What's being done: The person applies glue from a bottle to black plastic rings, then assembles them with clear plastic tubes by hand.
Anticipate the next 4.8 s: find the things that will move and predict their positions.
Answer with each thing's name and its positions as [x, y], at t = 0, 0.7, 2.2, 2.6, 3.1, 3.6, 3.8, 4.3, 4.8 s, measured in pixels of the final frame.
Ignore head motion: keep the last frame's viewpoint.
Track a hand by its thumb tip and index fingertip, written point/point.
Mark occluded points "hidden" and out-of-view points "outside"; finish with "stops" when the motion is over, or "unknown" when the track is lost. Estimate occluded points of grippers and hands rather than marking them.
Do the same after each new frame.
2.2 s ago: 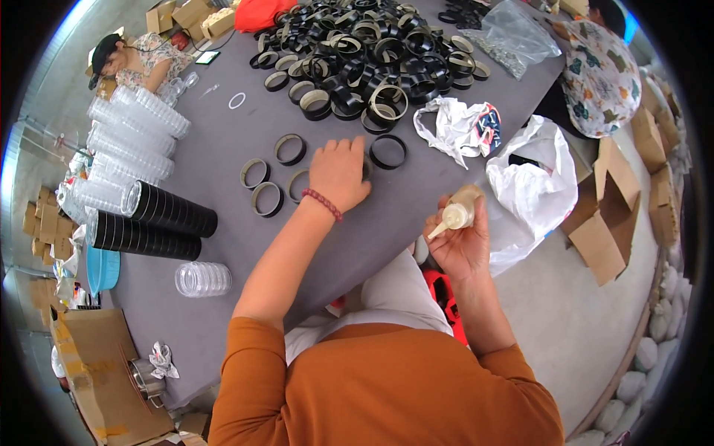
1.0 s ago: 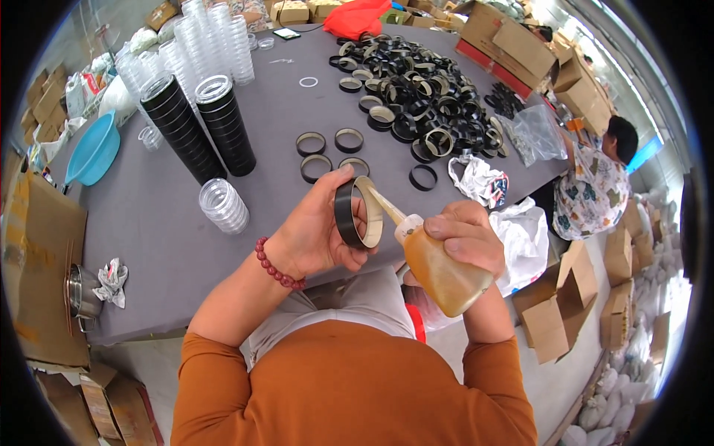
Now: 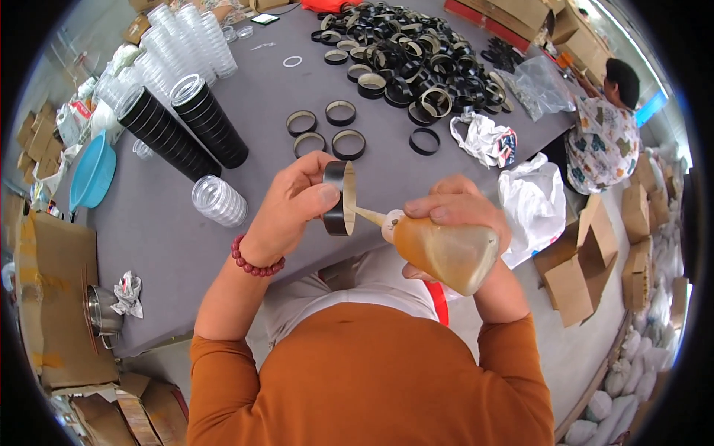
glue bottle with nozzle: [440, 249] [451, 235] [456, 195] [484, 203] [505, 203] [461, 239] [458, 239] [452, 243] [452, 244]
black ring with tan inside: [339, 198] [346, 210] [314, 169] [309, 171] stops
all-black plastic ring: [424, 140] [424, 140] [424, 140] [423, 144] [388, 173] [369, 186] [367, 185] [357, 187] [355, 200]
left hand: [332, 189]/[345, 171] [345, 252]/[352, 166] [338, 179]/[330, 138] [426, 160]/[422, 128] [367, 133]/[404, 177] [347, 140]/[388, 197] [344, 139]/[384, 198] [334, 137]/[368, 190] [351, 182]/[357, 180]
right hand: [395, 269]/[431, 218] [413, 272]/[438, 201] [476, 186]/[450, 181] [503, 200]/[482, 190] [502, 219]/[515, 172] [415, 249]/[467, 217] [415, 247]/[463, 215] [409, 252]/[453, 218] [409, 260]/[447, 212]

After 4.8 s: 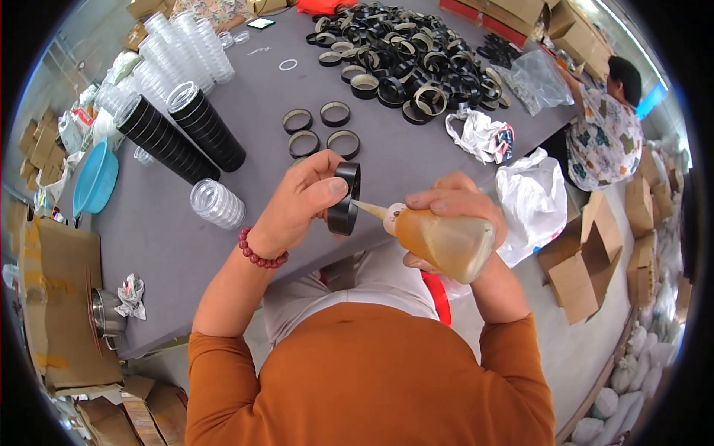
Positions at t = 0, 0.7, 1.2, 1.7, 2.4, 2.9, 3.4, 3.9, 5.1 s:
glue bottle with nozzle: [438, 240] [445, 235] [456, 223] [429, 196] [457, 197] [471, 190] [496, 208] [461, 233] [447, 239]
all-black plastic ring: [344, 198] [343, 202] [345, 208] [342, 193] [352, 172] stops
all-black plastic ring: hidden hidden hidden hidden hidden [384, 85] [386, 159] [370, 175] [353, 180]
left hand: [338, 181]/[346, 179] [341, 230]/[349, 164] [344, 256]/[347, 179] [352, 224]/[343, 185] [397, 119]/[384, 89] [388, 100]/[383, 70] [364, 110]/[409, 161] [353, 119]/[388, 184] [348, 142]/[365, 158]
right hand: [397, 257]/[431, 207] [405, 268]/[432, 203] [426, 261]/[444, 195] [452, 181]/[418, 178] [474, 190]/[449, 185] [492, 186]/[465, 178] [465, 228]/[512, 176] [412, 242]/[469, 209] [403, 256]/[445, 210]

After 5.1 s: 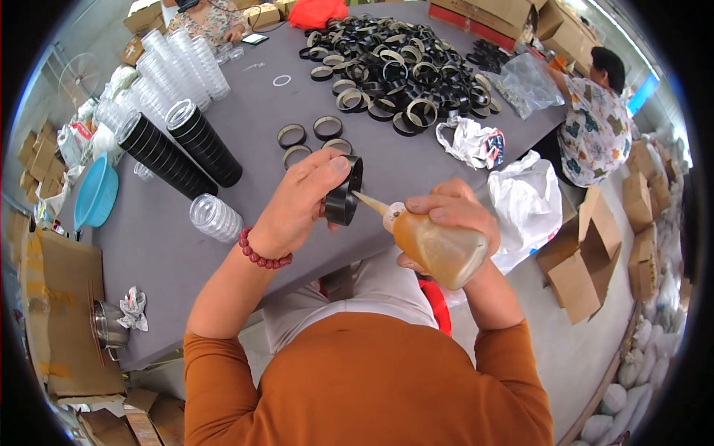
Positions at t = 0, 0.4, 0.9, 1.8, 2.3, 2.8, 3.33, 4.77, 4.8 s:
glue bottle with nozzle: [435, 243] [438, 240] [442, 230] [455, 200] [437, 196] [446, 197] [455, 194] [485, 203] [484, 204]
all-black plastic ring: [344, 191] [346, 193] [345, 196] [353, 213] [325, 210] [308, 216] hidden [316, 216] [316, 216]
left hand: [337, 155]/[356, 169] [343, 178]/[360, 161] [343, 215]/[351, 155] [356, 238]/[349, 206] [328, 236]/[301, 192] [315, 236]/[287, 197] [303, 233]/[319, 194] [414, 149]/[424, 121] [414, 149]/[423, 120]
right hand: [394, 262]/[431, 215] [395, 262]/[429, 207] [404, 261]/[436, 193] [446, 224]/[441, 178] [460, 185]/[429, 181] [465, 187]/[439, 186] [477, 189]/[449, 180] [505, 204]/[478, 191] [506, 205]/[479, 192]

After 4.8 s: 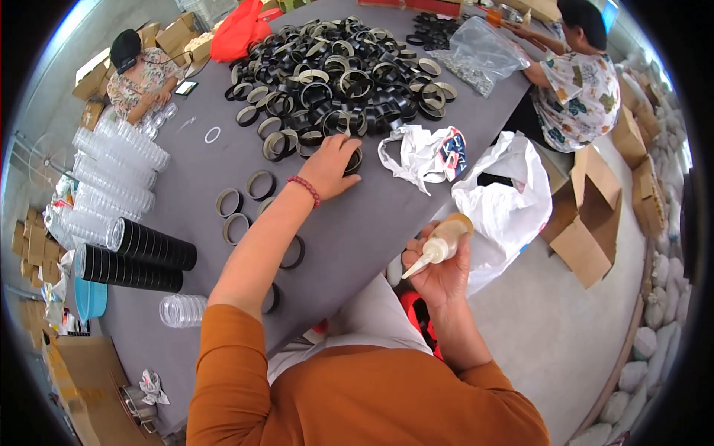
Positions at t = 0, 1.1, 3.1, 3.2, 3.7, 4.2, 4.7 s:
glue bottle with nozzle: [444, 240] [465, 248] [350, 389] [346, 392] [338, 396] [339, 398] [346, 397]
black ring with tan inside: [346, 157] [371, 237] [251, 334] [249, 338] [246, 344] [245, 355] [245, 355]
left hand: [359, 179]/[361, 143] [365, 250]/[382, 222] [224, 298]/[273, 310] [224, 307]/[264, 308] [233, 337]/[253, 302] [248, 369]/[249, 298] [268, 378]/[232, 309]
right hand: [470, 236]/[437, 224] [492, 244]/[458, 231] [324, 379]/[331, 385] [320, 384]/[323, 384] [315, 399]/[308, 383] [318, 407]/[311, 385] [322, 410]/[314, 383]

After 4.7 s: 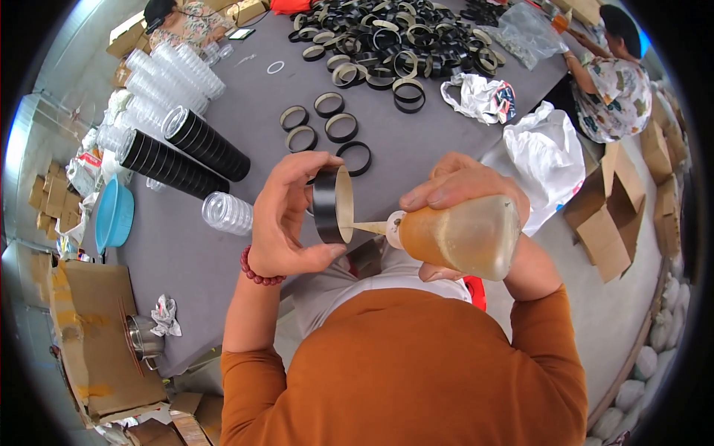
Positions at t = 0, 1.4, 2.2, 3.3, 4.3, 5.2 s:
glue bottle with nozzle: [455, 235] [448, 160] [477, 150] [492, 183] [458, 202] [460, 195]
black ring with tan inside: [332, 204] [273, 160] [268, 137] stops
all-black plastic ring: [409, 101] [409, 101] [409, 101] [386, 146] [362, 158] [351, 168]
left hand: [342, 252]/[325, 158] [286, 167]/[262, 143] [400, 108]/[380, 78] [354, 102]/[404, 158] [327, 110]/[372, 172] [336, 139]/[351, 154]
right hand: [413, 276]/[433, 202] [463, 148]/[438, 148] [498, 145]/[466, 140] [442, 206]/[492, 151] [416, 217]/[451, 173] [420, 227]/[444, 160]

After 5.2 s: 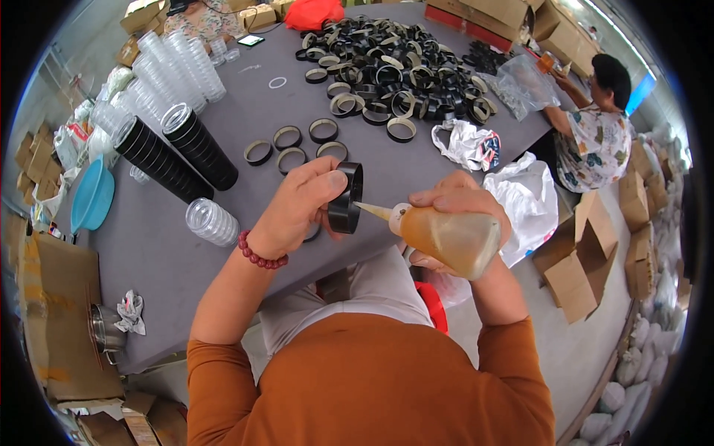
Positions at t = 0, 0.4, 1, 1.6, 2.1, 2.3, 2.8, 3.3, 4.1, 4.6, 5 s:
glue bottle with nozzle: [444, 236] [450, 234] [460, 233] [470, 228] [473, 224] [461, 203] [421, 160] stops
all-black plastic ring: [345, 198] [345, 204] [346, 209] [343, 214] [344, 227] [345, 224] [323, 238] [202, 235] [206, 213] [212, 215] [218, 218]
left hand: [336, 169]/[346, 185] [343, 201]/[354, 177] [346, 245]/[353, 168] [354, 243]/[351, 181] [338, 238]/[347, 249] [338, 232]/[347, 246] [330, 256]/[319, 226] [223, 248]/[184, 213] [220, 230]/[189, 191] [223, 229]/[192, 190] [228, 232]/[199, 196]
right hand: [403, 261]/[434, 204] [406, 264]/[436, 203] [413, 270]/[438, 202] [419, 273]/[443, 203] [433, 273]/[442, 204] [450, 225]/[432, 188] [427, 158]/[408, 148] [415, 173]/[389, 166] [217, 221]/[214, 181] [221, 222]/[219, 187] [227, 225]/[222, 194]

